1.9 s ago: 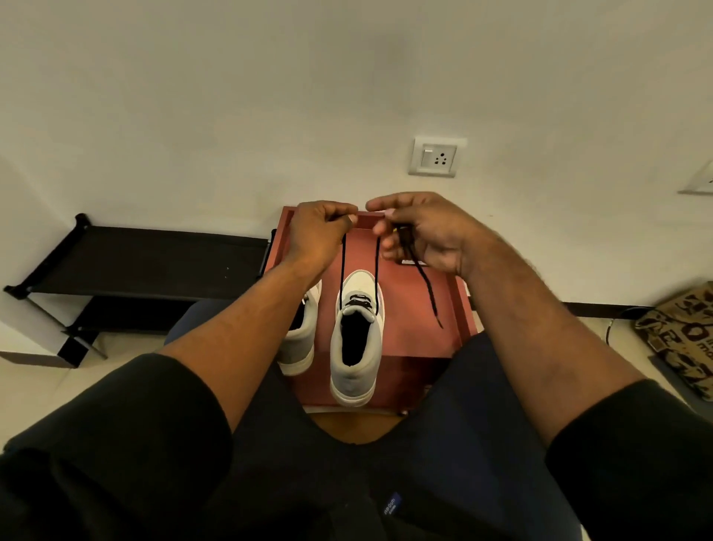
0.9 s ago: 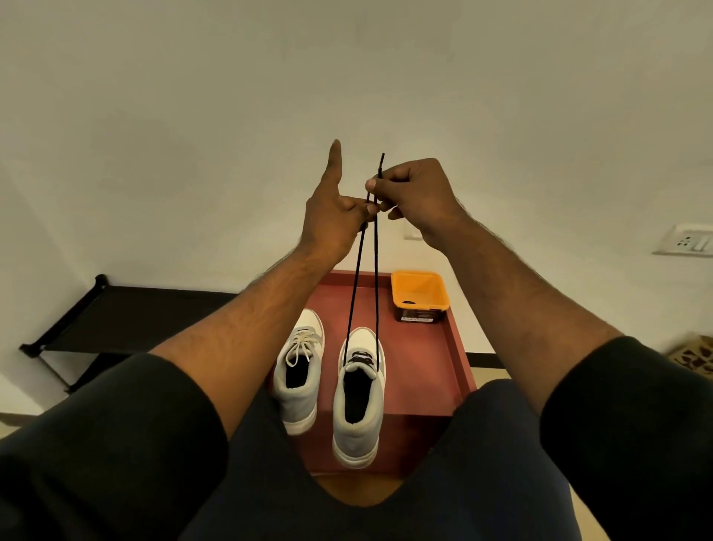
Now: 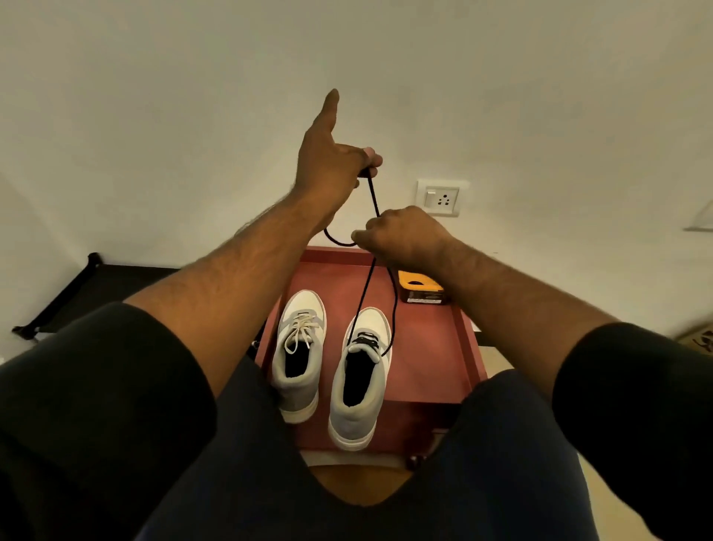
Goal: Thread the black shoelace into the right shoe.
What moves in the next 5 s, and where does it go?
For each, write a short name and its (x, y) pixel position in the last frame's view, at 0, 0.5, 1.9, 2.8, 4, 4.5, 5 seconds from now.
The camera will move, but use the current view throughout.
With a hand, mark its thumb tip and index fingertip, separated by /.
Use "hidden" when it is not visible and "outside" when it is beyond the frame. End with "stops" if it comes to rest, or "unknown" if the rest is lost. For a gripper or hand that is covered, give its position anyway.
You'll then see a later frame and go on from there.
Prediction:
white and grey sneaker with black lace: (360, 378) (358, 367) (366, 369) (368, 367) stops
black shoelace: (371, 277) (379, 264) (363, 329) stops
left hand: (370, 152)/(331, 95) (362, 285)/(373, 273) (347, 365)/(334, 314) (356, 355)/(353, 337) (363, 355)/(363, 327) (324, 342)/(329, 336) (336, 310)/(340, 315)
right hand: (371, 237)/(358, 232) (362, 236)/(374, 238) (374, 355)/(382, 323) (403, 344)/(391, 312) (375, 364)/(369, 331) (397, 336)/(391, 335) (386, 326)/(381, 342)

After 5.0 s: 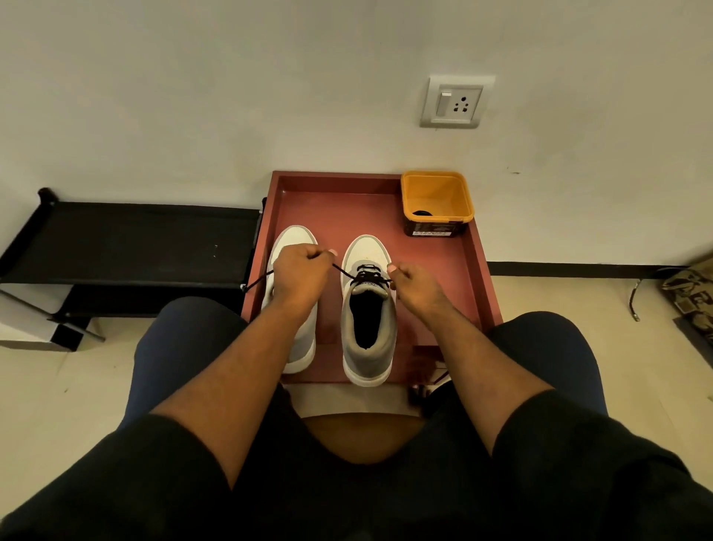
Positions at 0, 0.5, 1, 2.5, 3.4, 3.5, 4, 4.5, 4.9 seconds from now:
black shoelace: (368, 276) (370, 270) (372, 272) (393, 227) (386, 229) (387, 222) (389, 207) (385, 203) (379, 211)
left hand: (329, 252)/(335, 258) (316, 270)/(322, 262) (296, 212)/(295, 203) (418, 106)/(420, 102) (393, 104)/(387, 95) (401, 99)/(395, 91) (415, 91)/(409, 82) (412, 80)/(405, 72) (376, 101)/(354, 82)
right hand: (389, 267)/(384, 285) (400, 270)/(409, 252) (450, 203)/(449, 193) (435, 72)/(432, 58) (448, 46)/(448, 20) (442, 40)/(445, 14) (432, 36)/outside (416, 78)/(427, 53) (377, 191)/(375, 183)

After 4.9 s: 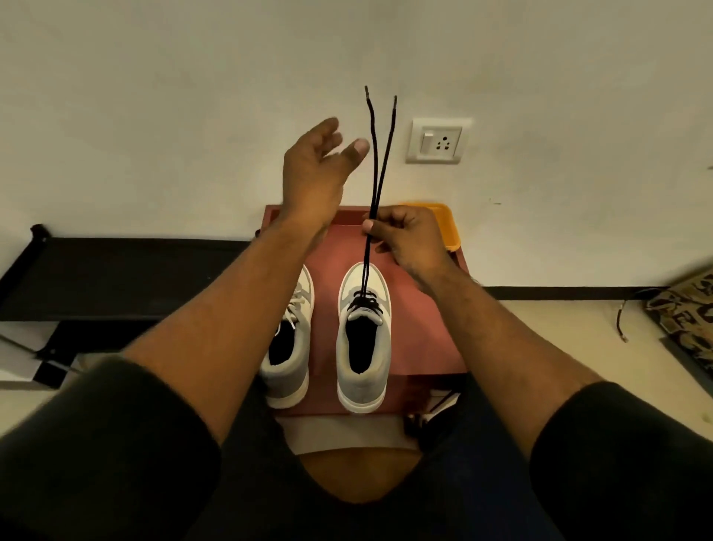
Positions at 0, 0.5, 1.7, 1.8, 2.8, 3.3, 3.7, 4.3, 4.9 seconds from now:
black shoelace: (369, 247) (372, 274) (361, 290) (360, 293) (369, 293) (363, 303) (364, 301) stops
left hand: (363, 149)/(342, 131) (367, 298)/(370, 296) (350, 294)/(358, 289) (343, 291)/(359, 289) (346, 258)/(353, 274) (340, 269)/(345, 272) (351, 285)/(354, 275) (363, 295)/(363, 286) (354, 275)/(358, 279)
right hand: (366, 227)/(364, 221) (378, 242)/(378, 236) (368, 301)/(371, 303) (373, 302)/(376, 300) (407, 264)/(400, 285) (384, 276)/(378, 280) (377, 286)/(372, 280) (374, 302)/(370, 294) (372, 297)/(381, 297)

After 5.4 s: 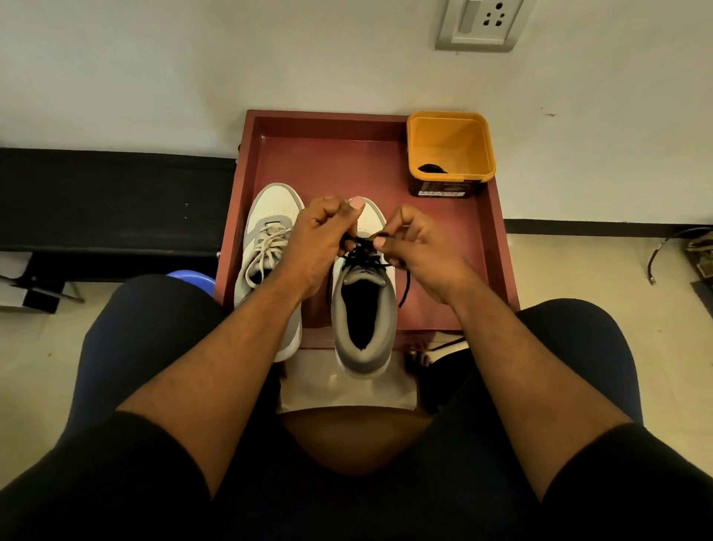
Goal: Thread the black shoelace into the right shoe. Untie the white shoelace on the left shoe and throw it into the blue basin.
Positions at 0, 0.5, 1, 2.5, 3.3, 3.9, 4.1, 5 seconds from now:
white and grey sneaker with black lace: (363, 290) (363, 290) (363, 290) (357, 205) stops
white and grey sneaker with white lace: (267, 269) (267, 269) (267, 269) (267, 269) (275, 280) (319, 325) stops
black shoelace: (363, 252) (377, 248) (375, 252) (364, 164) (345, 173) stops
white shoelace: (269, 247) (269, 247) (269, 247) (269, 247) (283, 252) (328, 286) (332, 286) (337, 287)
left hand: (361, 202)/(355, 229) (380, 246)/(363, 255) (306, 259)/(293, 264) (345, 186)/(346, 176) (269, 267)/(273, 267) (323, 308)/(317, 285) (325, 296)/(317, 284) (333, 301)/(324, 289)
right hand: (376, 243)/(389, 238) (378, 243)/(399, 236) (437, 264)/(447, 258) (373, 186)/(372, 179) (286, 288)/(290, 259) (334, 315)/(331, 302) (351, 299)/(340, 290) (338, 281)/(333, 288)

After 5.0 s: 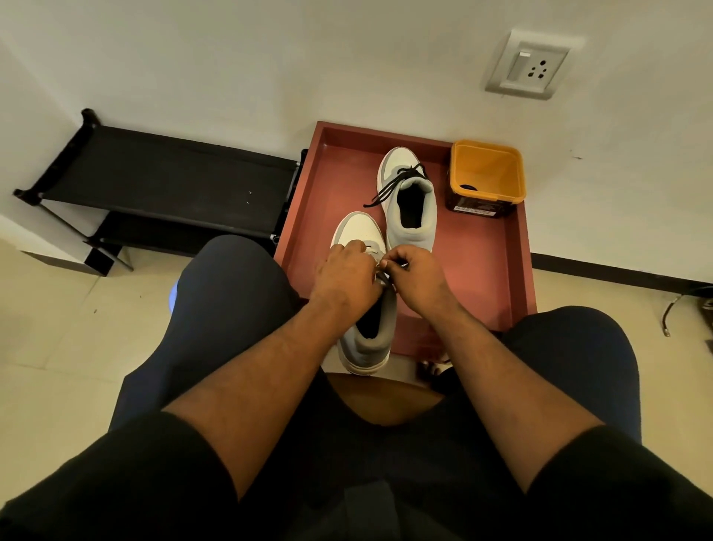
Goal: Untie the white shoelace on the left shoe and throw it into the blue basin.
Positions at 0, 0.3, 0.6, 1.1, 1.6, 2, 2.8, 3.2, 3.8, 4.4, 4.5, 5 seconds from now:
white shoelace: (379, 270) (368, 262) (369, 263) (373, 271) (375, 269) (365, 267) (366, 264) (361, 260) (368, 263) (389, 266) (391, 267) (380, 269)
left hand: (380, 275)/(371, 266) (324, 228)/(327, 233) (295, 191)/(277, 181) (369, 269)/(371, 266) (370, 251)/(352, 282) (271, 180)/(279, 190) (346, 272)/(341, 270) (348, 274)/(346, 275) (352, 274)/(351, 273) (352, 273)/(351, 272) (353, 272)/(351, 260) (378, 265)/(374, 254)
right hand: (384, 261)/(380, 266) (415, 252)/(412, 256) (463, 250)/(462, 248) (379, 274)/(370, 262) (392, 267)/(390, 261) (486, 259)/(482, 250) (401, 277)/(396, 275) (370, 265)/(370, 262) (391, 270)/(389, 264) (466, 246)/(465, 249) (488, 252)/(489, 254) (388, 282)/(388, 268)

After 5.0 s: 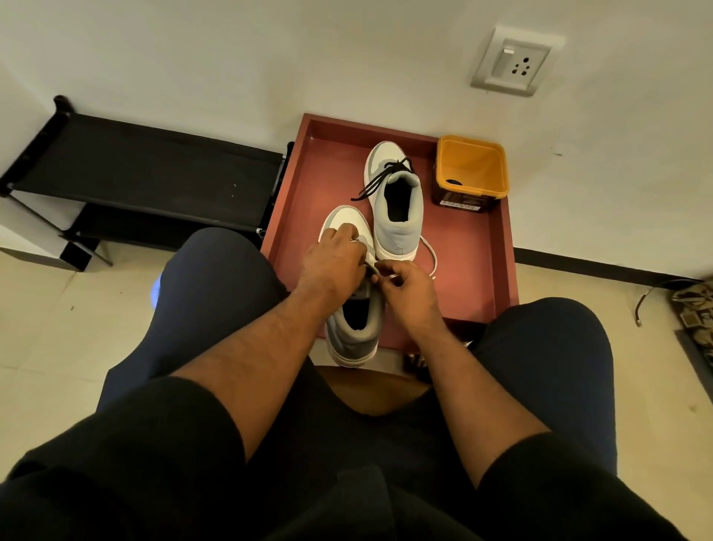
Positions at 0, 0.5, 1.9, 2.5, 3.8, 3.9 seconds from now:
left hand: (367, 258)/(363, 247) (350, 244)/(341, 223) (336, 262)/(337, 260) (340, 267)/(339, 266) (369, 255)/(363, 250) (354, 238)/(347, 239)
right hand: (377, 274)/(376, 261) (380, 274)/(374, 258) (380, 267)/(373, 246) (387, 255)/(396, 236) (380, 279)/(377, 246) (380, 278)/(383, 239)

